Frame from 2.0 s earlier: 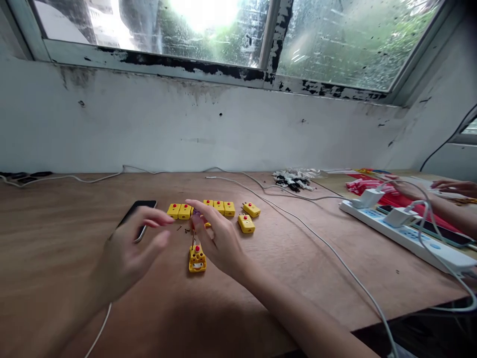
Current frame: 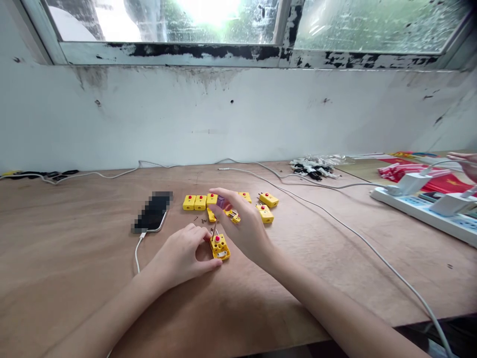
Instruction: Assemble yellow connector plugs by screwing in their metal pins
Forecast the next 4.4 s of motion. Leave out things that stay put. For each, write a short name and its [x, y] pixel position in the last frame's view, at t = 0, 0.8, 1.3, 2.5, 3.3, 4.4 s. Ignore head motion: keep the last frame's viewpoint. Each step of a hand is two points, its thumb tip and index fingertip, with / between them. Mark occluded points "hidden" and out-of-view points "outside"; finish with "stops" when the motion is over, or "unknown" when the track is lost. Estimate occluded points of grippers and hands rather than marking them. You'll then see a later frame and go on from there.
open yellow connector plug: [220, 248] [221, 247] [215, 249] [210, 244] stops
left hand: [218, 259]/[211, 246] [220, 261]/[211, 246] [211, 261]/[206, 246] [204, 240]/[206, 240] stops
right hand: [213, 206]/[208, 194] [211, 209]/[213, 200] [220, 205]/[219, 200] [220, 209]/[221, 202] [214, 214]/[218, 208] [219, 207]/[210, 200]

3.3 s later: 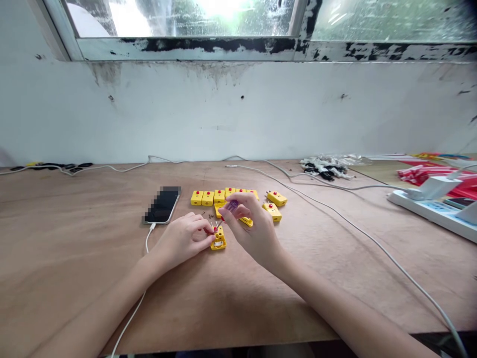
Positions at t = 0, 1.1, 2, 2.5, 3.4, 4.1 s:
left hand: [213, 236]/[211, 237] [212, 236]/[209, 239] [214, 236]/[214, 234] [214, 237]/[218, 227] [215, 236]/[217, 232] [216, 236]/[217, 232]
right hand: [223, 210]/[227, 203] [228, 203]/[219, 196] [227, 203]/[215, 194] [221, 200]/[214, 193] [228, 200]/[215, 184] [219, 205]/[212, 189]

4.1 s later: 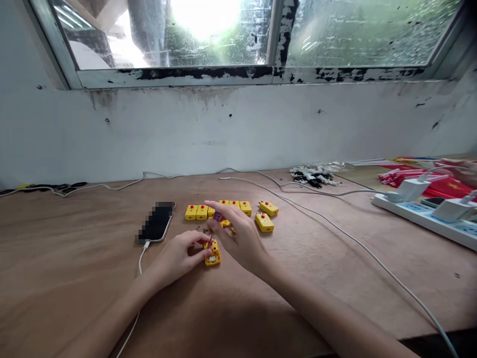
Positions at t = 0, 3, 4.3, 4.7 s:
right hand: [210, 219]/[203, 204] [218, 222]/[212, 197] stops

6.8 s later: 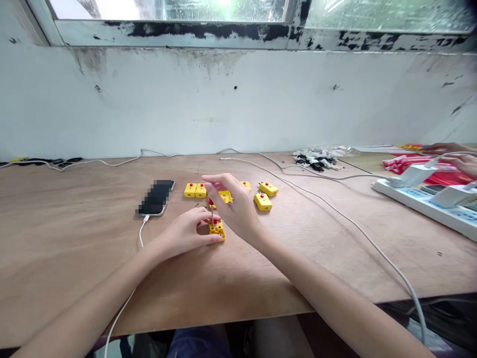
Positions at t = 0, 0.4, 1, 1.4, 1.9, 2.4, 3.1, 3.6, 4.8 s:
left hand: [222, 237]/[223, 224] [222, 237]/[222, 227] [223, 237]/[223, 225] [221, 237]/[221, 228] [216, 230]/[219, 229] [216, 230]/[219, 229] [216, 230]/[221, 227] [216, 230]/[221, 226] [217, 224]/[217, 229]
right hand: [207, 186]/[202, 183] [206, 190]/[198, 186] [209, 191]/[212, 188] [208, 193]/[192, 188] [212, 190]/[197, 184] [208, 191]/[199, 185] [213, 189]/[203, 177] [211, 192]/[204, 178] unknown

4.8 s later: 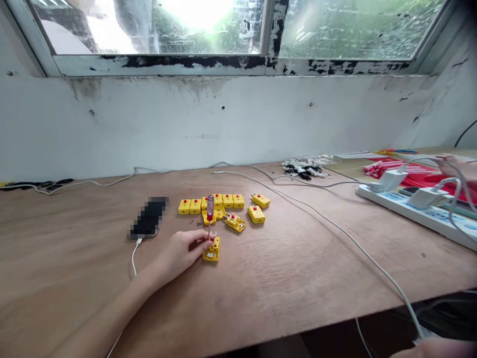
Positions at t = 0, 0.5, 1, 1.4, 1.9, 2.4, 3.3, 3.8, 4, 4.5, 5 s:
open yellow connector plug: [212, 250] [211, 250] [212, 250] [212, 249] [205, 255] [191, 244] [194, 242] [199, 242] stops
small purple-handled screwdriver: [210, 212] [210, 212] [211, 211] [210, 215] [218, 213] [213, 210] [214, 208] [223, 204] [221, 207] [219, 212] [217, 212]
left hand: [212, 242]/[213, 247] [213, 241]/[213, 246] [213, 242]/[215, 245] [216, 255]/[216, 246] [207, 263]/[203, 249] [197, 254]/[192, 240] [199, 252]/[195, 238] [203, 240]/[204, 227] [199, 233]/[202, 229] [203, 237]/[205, 237] [203, 238]/[204, 237]

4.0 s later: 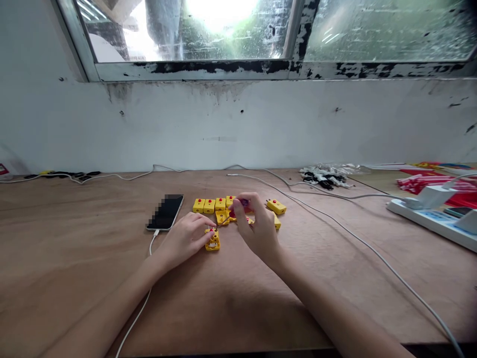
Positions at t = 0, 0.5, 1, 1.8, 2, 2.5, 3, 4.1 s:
small purple-handled screwdriver: [238, 208] [235, 213] [233, 212] [234, 213] [234, 214] [232, 215] [229, 209] [224, 214]
left hand: [213, 232]/[216, 229] [216, 236]/[217, 236] [216, 237]/[217, 237] [217, 239]/[217, 237] [216, 239]/[217, 237] [216, 238]/[217, 238] [217, 238]/[217, 240] [222, 240]/[223, 242]
right hand: [235, 202]/[235, 203] [229, 207]/[229, 208] [227, 209]/[226, 211] [228, 209]/[227, 209] [228, 210]/[227, 210] [223, 212]/[220, 209] [225, 205]/[219, 196] [224, 206]/[212, 192]

